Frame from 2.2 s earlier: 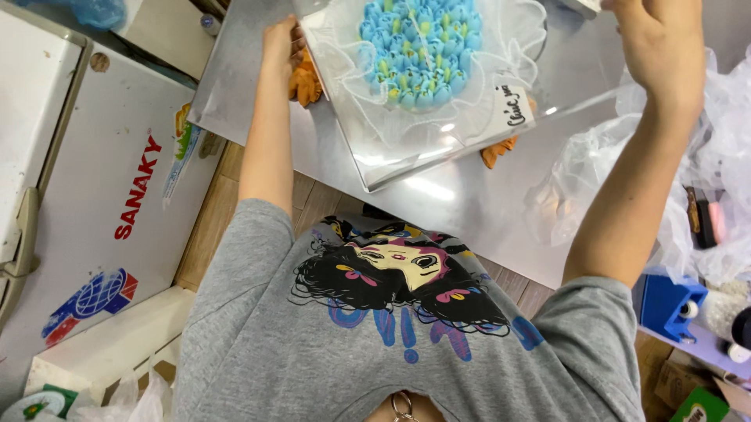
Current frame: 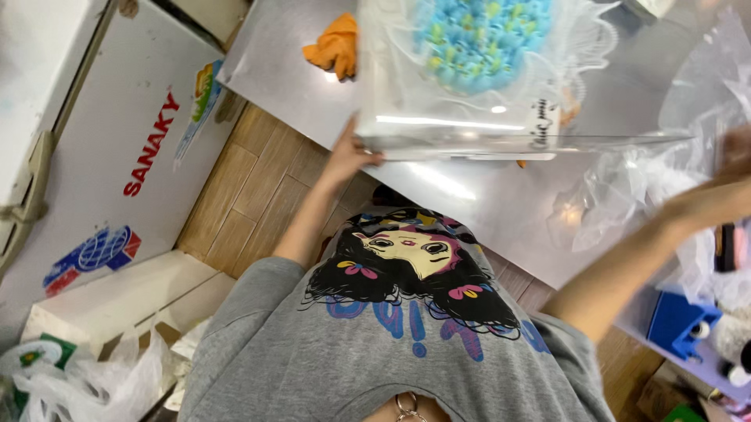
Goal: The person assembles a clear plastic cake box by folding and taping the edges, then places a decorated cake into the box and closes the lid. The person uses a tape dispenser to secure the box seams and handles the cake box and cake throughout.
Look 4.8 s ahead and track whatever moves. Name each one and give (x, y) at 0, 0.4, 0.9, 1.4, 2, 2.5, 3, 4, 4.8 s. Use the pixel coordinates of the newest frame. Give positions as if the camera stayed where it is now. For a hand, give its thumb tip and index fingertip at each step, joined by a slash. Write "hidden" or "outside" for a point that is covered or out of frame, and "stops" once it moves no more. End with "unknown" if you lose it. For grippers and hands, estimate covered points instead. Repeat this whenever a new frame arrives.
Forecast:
blue flower cake on white base: (479, 49) (455, 57) (422, 46) (412, 44) (366, 23) (310, 66) (310, 66) (310, 66) (373, 32)
clear plastic cake box wall: (499, 82) (471, 93) (439, 76) (424, 74) (362, 54) (367, 57) (372, 57) (361, 58) (381, 47)
left hand: (379, 157)/(358, 115) (363, 120)/(360, 105) (316, 118)/(319, 107) (327, 105)/(313, 96) (318, 111)/(279, 83) (337, 113)/(317, 93) (432, 32)/(440, 22) unknown

